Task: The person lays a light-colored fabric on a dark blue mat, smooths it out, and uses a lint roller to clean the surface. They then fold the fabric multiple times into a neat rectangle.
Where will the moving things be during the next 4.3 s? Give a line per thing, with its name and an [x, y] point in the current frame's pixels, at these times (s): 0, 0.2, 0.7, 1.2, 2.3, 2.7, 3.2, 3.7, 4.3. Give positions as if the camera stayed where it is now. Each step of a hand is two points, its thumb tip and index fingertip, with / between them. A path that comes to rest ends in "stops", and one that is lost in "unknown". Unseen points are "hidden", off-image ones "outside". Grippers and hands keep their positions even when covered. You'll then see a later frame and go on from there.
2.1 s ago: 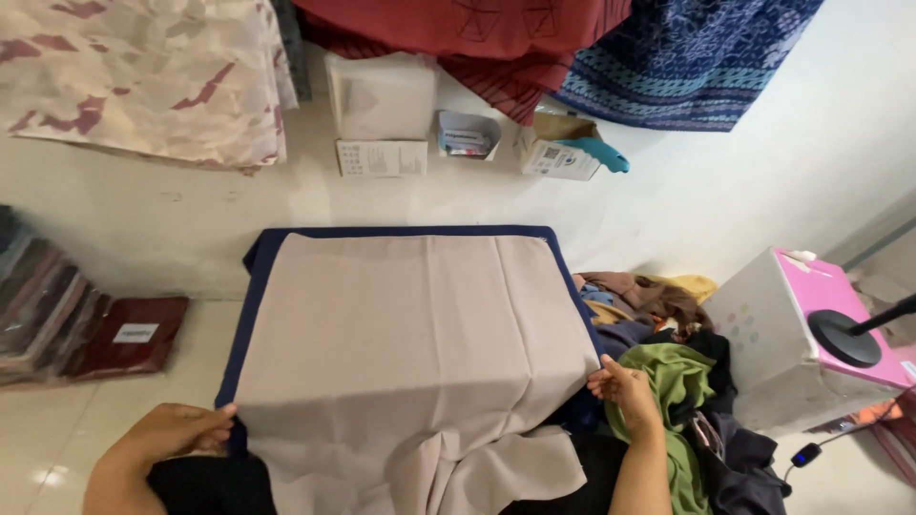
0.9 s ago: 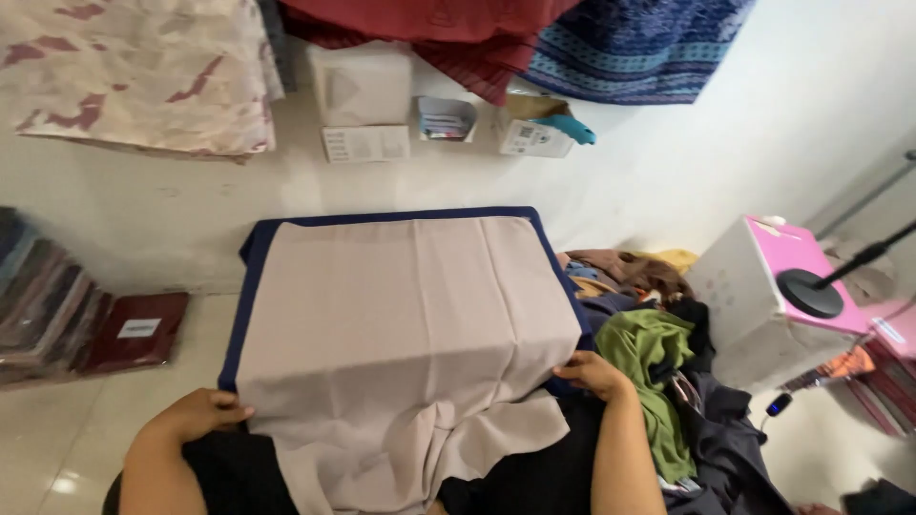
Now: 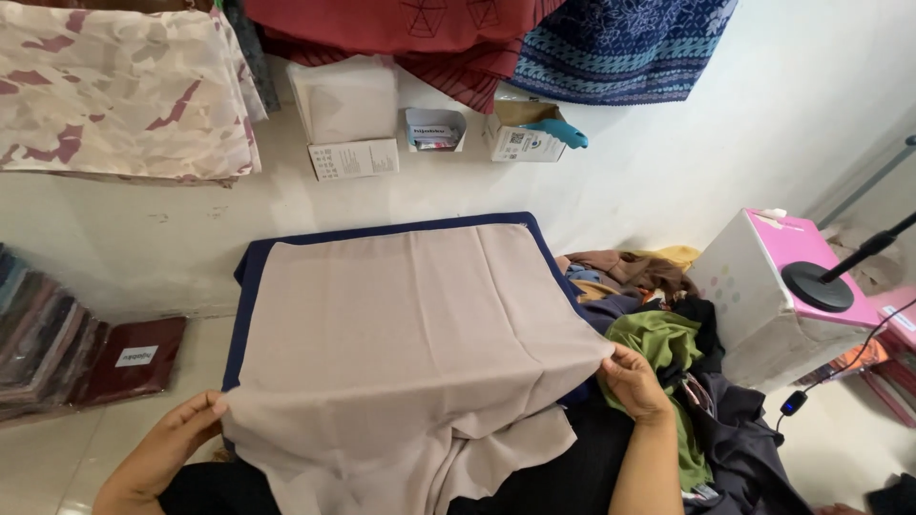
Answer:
light beige fabric: [412, 360] [406, 357] [401, 289] [401, 300] [408, 298] [409, 317] stops
left hand: [220, 403]/[236, 412] [197, 360]/[209, 358] [195, 199]/[189, 200] [257, 240]/[251, 245] [289, 330]/[281, 322] [302, 346]/[288, 353] [291, 343]/[252, 370] [248, 362]/[245, 346] [284, 357]/[275, 329]
right hand: [605, 361]/[598, 351] [609, 317]/[606, 313] [558, 166]/[560, 172] [520, 213]/[523, 218] [542, 307]/[565, 314] [569, 319]/[577, 305] [568, 316]/[570, 307] [566, 316]/[568, 309] [547, 306]/[552, 285]

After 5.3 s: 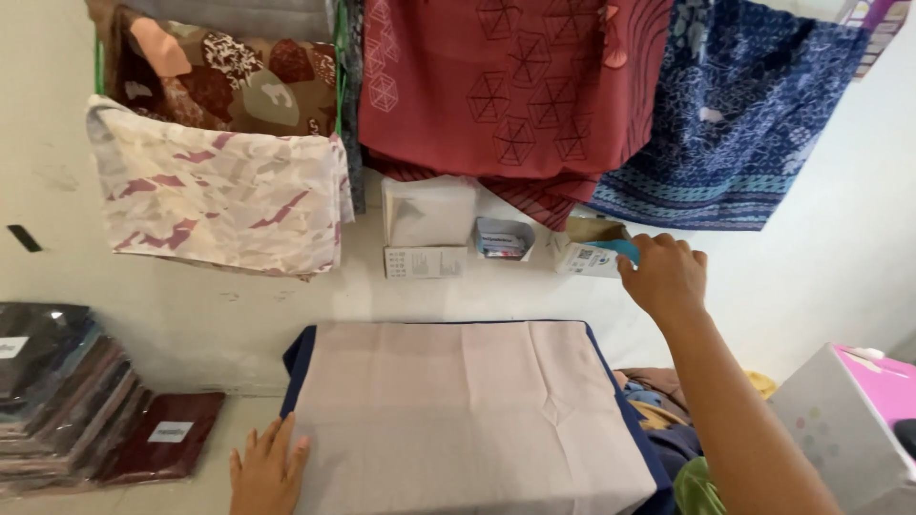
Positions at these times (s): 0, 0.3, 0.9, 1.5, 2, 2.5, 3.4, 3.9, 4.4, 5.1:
teal-handled lint roller: [618, 249] [609, 240] [434, 440] [408, 463] [382, 376] [366, 353] [406, 318] [482, 460] [478, 350] [529, 465]
left hand: [307, 444]/[290, 419] [303, 447]/[288, 422] [329, 428]/[320, 400] [309, 439]/[306, 410] [348, 429]/[334, 393] [345, 428]/[330, 396] [344, 430]/[331, 395] [348, 436]/[333, 398] stops
right hand: [629, 257]/[641, 249] [637, 255]/[637, 238] [468, 453]/[458, 426] [439, 494]/[426, 460] [397, 401]/[398, 377] [381, 376]/[381, 355] [412, 340]/[417, 324] [507, 506]/[504, 468] [486, 376]/[492, 355] [550, 514]/[550, 473]

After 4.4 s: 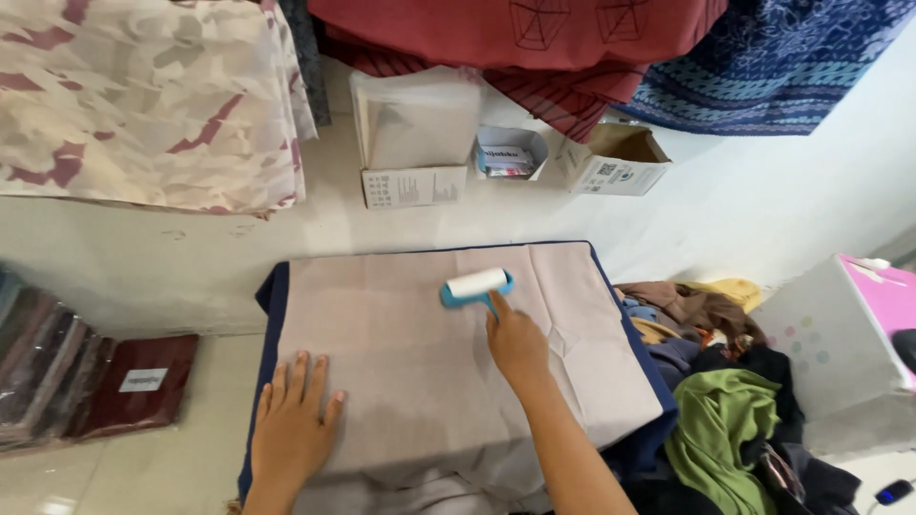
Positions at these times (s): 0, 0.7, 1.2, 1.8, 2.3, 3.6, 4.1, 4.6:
teal-handled lint roller: [479, 289] [544, 411] [538, 299] [559, 327] [612, 347] [667, 383] [644, 126] [663, 172]
right hand: [492, 318]/[496, 294] [569, 461]/[568, 419] [554, 327]/[556, 303] [574, 366]/[578, 335] [628, 385]/[633, 354] [707, 420]/[701, 384] [665, 149]/[662, 132] [756, 145]/[744, 147]

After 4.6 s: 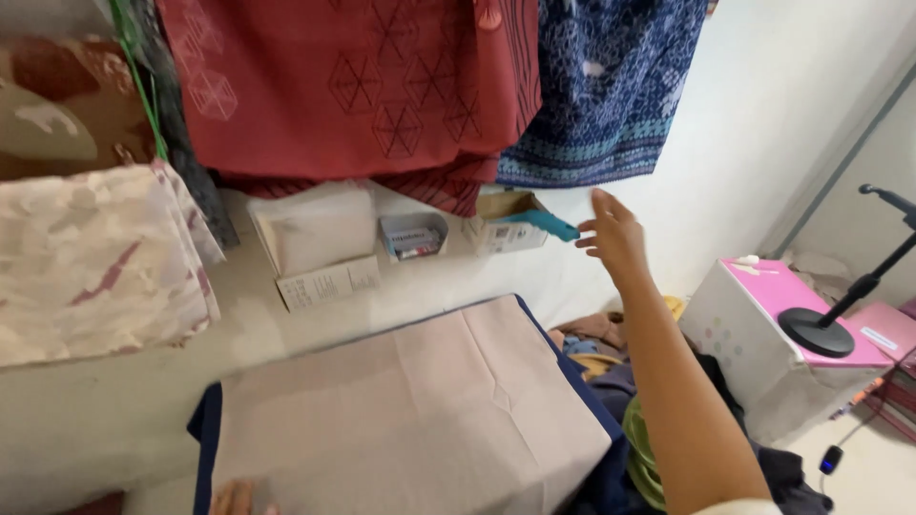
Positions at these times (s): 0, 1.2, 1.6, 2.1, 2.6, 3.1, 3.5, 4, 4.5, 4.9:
light beige fabric: [408, 422] [397, 497] [411, 497] [414, 511] outside outside [403, 463] [393, 446] [401, 452] [392, 458]
left hand: [273, 497]/[248, 474] outside outside outside outside outside [141, 387]/[142, 389] [201, 391]/[199, 402] [202, 394]/[195, 398] [98, 482]/[89, 480]
right hand: [592, 199]/[591, 199] [583, 463]/[581, 448] [586, 470]/[583, 461] [597, 485]/[598, 477] [617, 475]/[619, 478] [627, 368]/[622, 369] [555, 276]/[560, 285] [511, 301]/[522, 311] [517, 306]/[519, 306] [587, 209]/[568, 223]

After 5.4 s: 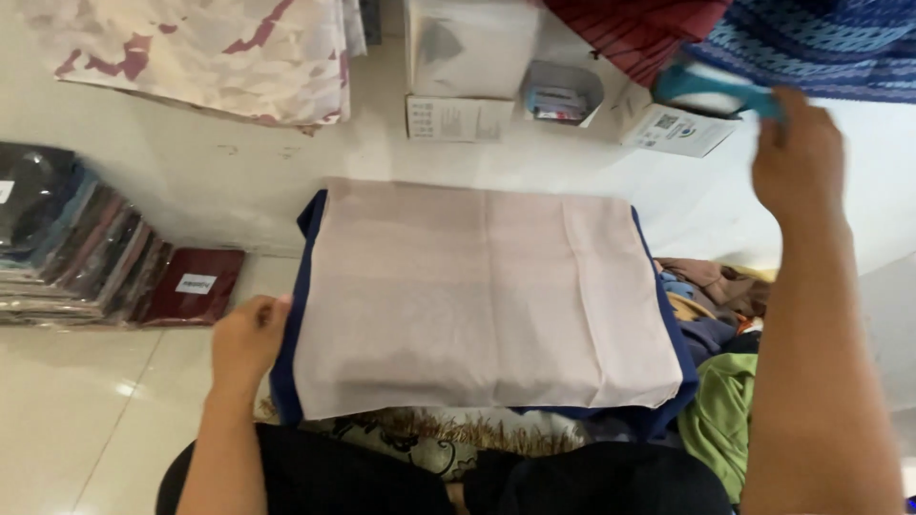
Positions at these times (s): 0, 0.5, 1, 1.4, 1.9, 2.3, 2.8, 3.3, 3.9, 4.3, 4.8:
teal-handled lint roller: [719, 90] [371, 340] [517, 327] [678, 362] [461, 293] [447, 263] [631, 275] [546, 234] [483, 222] [606, 235] [650, 246]
left hand: [287, 303]/[276, 312] [301, 308]/[294, 324] [305, 309]/[293, 323] [310, 311]/[297, 327] [347, 272]/[341, 243] [353, 277]/[347, 245] [357, 281]/[353, 248] [354, 254]/[347, 226] [356, 257]/[346, 228] [351, 260]/[342, 229] [350, 265]/[339, 233]
right hand: [773, 130]/[778, 100] [420, 345]/[402, 324] [565, 334]/[543, 318] [749, 378]/[711, 350] [515, 295]/[495, 277] [495, 252]/[474, 243] [682, 283]/[659, 255] [592, 231]/[574, 212] [529, 211]/[506, 199] [655, 240]/[632, 218] [703, 249]/[683, 231]

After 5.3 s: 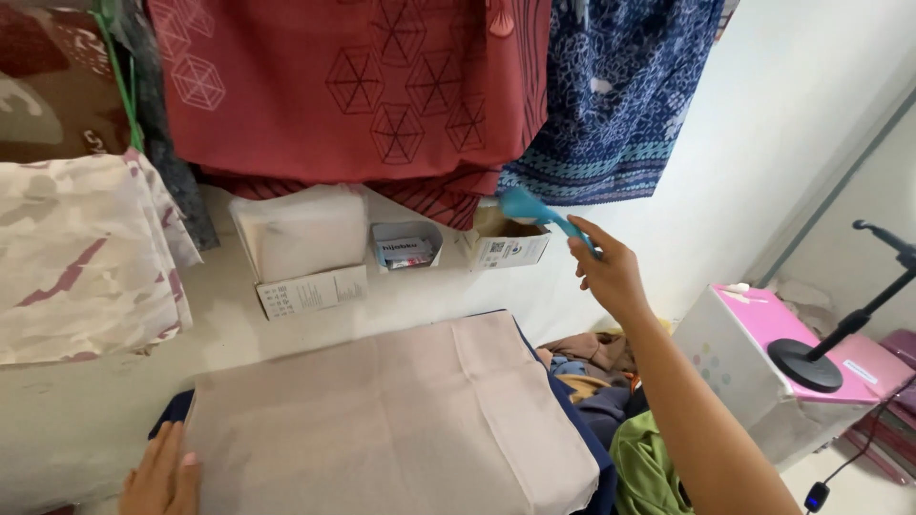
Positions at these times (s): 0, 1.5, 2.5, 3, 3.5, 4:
light beige fabric: [386, 436] [391, 464] [385, 433] [380, 444] [382, 445] [383, 435]
teal-handled lint roller: [537, 212] [531, 246] stops
left hand: [195, 464]/[179, 433] outside outside outside outside outside
right hand: [569, 244]/[567, 222] [598, 485]/[599, 447] [564, 409]/[572, 414] [559, 409]/[568, 413] [572, 402]/[584, 423] [567, 408]/[569, 408]

